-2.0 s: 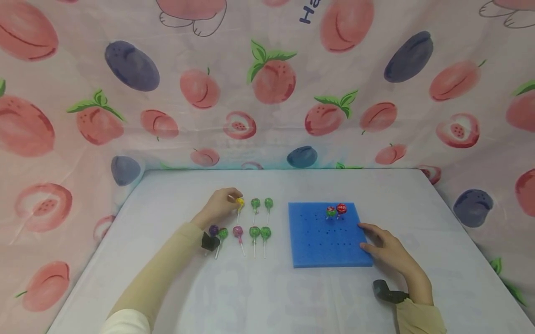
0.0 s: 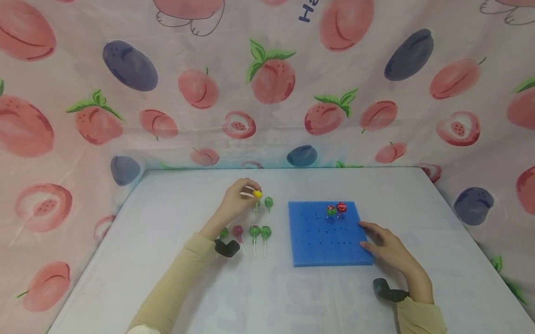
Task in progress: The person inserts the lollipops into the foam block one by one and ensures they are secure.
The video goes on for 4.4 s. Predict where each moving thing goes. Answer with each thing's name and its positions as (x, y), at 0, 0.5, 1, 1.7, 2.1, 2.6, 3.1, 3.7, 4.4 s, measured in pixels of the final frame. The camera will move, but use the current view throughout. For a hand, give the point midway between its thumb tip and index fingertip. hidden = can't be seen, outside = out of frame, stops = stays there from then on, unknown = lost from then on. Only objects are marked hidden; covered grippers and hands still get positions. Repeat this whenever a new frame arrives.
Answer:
yellow lollipop: (257, 196) (272, 197) (288, 198) (307, 200) (313, 201) (317, 201) (318, 201) stops
left hand: (261, 194) (276, 195) (291, 197) (310, 197) (315, 198) (320, 199) (321, 199) (321, 201) (322, 203)

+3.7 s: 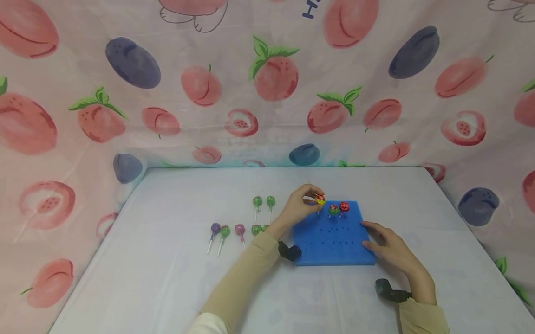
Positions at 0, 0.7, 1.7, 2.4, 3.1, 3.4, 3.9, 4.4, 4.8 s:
left hand: (324, 200) (324, 203) (321, 200) (308, 199) (283, 192) (274, 190) (262, 188) (257, 190) (256, 192)

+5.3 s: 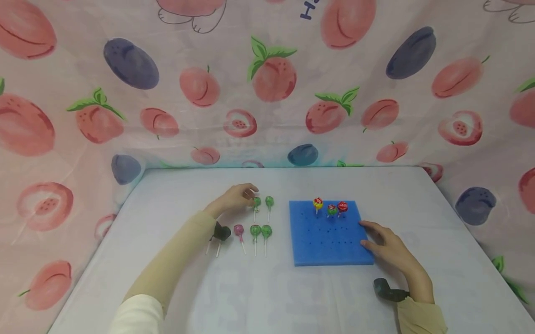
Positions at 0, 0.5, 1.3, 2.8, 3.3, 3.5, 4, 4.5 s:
green lollipop: (257, 202) (257, 202) (257, 200) (255, 198) (260, 200) (264, 200) (272, 200) (285, 199)
left hand: (257, 198) (260, 200) (260, 198) (259, 196) (263, 199) (265, 199) (275, 199) (289, 197)

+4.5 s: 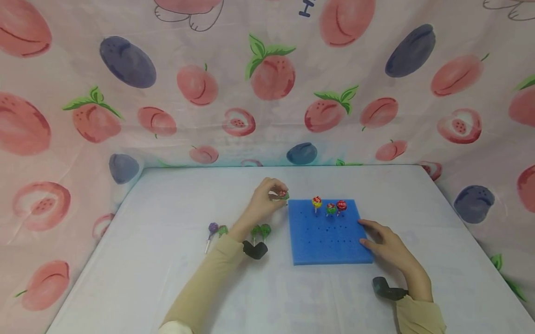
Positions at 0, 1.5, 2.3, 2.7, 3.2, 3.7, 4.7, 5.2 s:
green lollipop: (284, 197) (303, 198) (303, 200) stops
left hand: (288, 195) (307, 197) (307, 201) (307, 202) (306, 201) (302, 200) (279, 195) (268, 190)

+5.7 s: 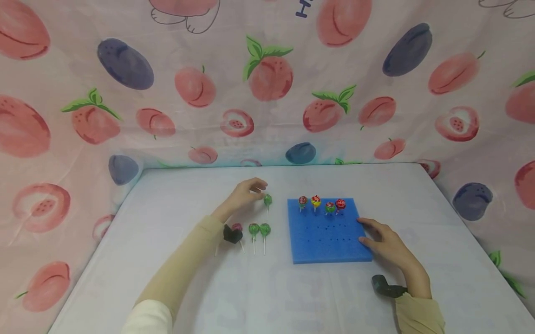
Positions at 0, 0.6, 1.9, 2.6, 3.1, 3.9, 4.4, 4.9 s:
green lollipop: (267, 201) (267, 201) (268, 198) (266, 195) (268, 197) (276, 205) (288, 209) (300, 213)
left hand: (267, 190) (271, 197) (271, 195) (269, 193) (270, 196) (279, 203) (290, 207) (305, 211)

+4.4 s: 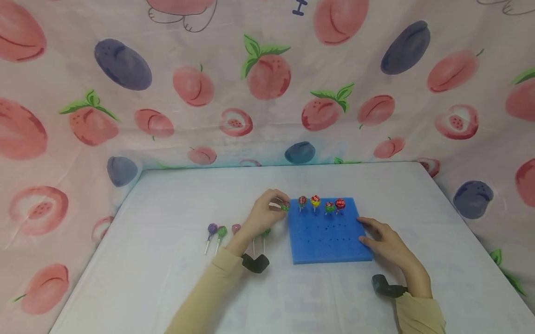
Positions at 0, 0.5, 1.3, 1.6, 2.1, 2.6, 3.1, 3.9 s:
green lollipop: (286, 208) (299, 212) (326, 213) (334, 216) (340, 217) (337, 215) stops
left hand: (289, 206) (304, 210) (329, 211) (337, 213) (344, 215) (340, 216) stops

